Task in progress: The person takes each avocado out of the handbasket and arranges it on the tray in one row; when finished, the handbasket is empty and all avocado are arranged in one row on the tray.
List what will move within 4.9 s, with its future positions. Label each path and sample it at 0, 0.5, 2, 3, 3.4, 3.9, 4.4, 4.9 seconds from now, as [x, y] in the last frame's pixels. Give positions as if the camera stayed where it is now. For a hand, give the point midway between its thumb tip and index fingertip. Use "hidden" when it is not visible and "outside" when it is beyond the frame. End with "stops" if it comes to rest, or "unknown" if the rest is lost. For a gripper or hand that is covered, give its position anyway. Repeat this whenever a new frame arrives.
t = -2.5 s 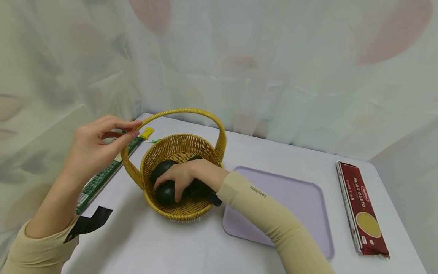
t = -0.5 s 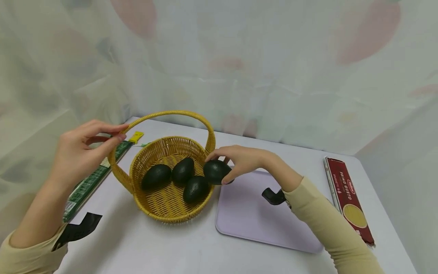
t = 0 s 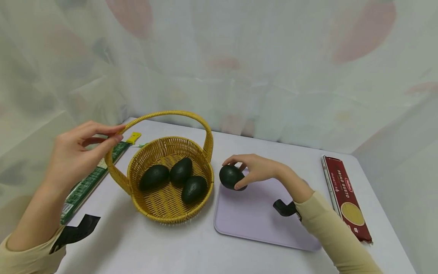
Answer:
right hand: [225, 178] [229, 179] [227, 173] [231, 171] [228, 172] stops

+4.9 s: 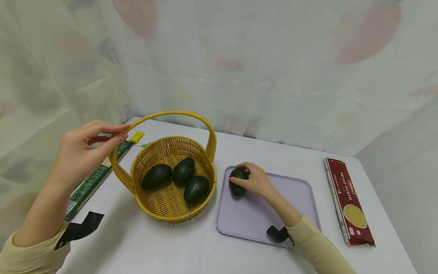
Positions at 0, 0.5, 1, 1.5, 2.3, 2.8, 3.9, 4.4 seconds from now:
dark green avocado: [196, 190] [196, 190] [196, 190] [196, 190] [196, 190] [197, 189] [182, 204] [181, 205]
right hand: [229, 174] [223, 173] [224, 172] [230, 165] [199, 172] [190, 183] [172, 199] [168, 203]

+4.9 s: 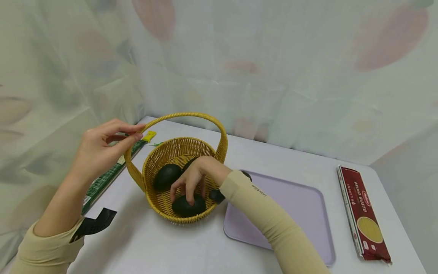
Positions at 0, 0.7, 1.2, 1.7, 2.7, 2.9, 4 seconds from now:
dark green avocado: [189, 205] [188, 201] [190, 202] [190, 200] [214, 185] [224, 185] [259, 189]
right hand: [175, 205] [174, 205] [180, 209] [180, 204] [205, 189] [215, 188] [253, 186]

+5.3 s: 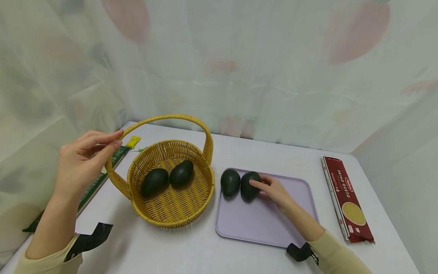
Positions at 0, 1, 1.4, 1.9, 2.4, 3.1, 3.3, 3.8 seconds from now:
right hand: [248, 181] [250, 178] [252, 177] [251, 168] [225, 165] [190, 168] [180, 169] [173, 164]

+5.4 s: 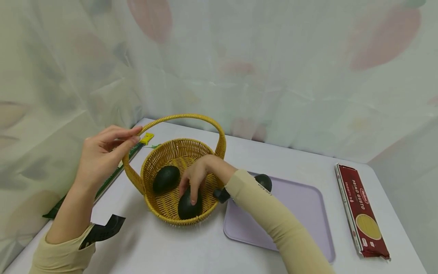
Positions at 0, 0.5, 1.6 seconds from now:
dark green avocado: [190, 204] [190, 204] [206, 193]
right hand: [180, 202] [182, 206] [196, 196]

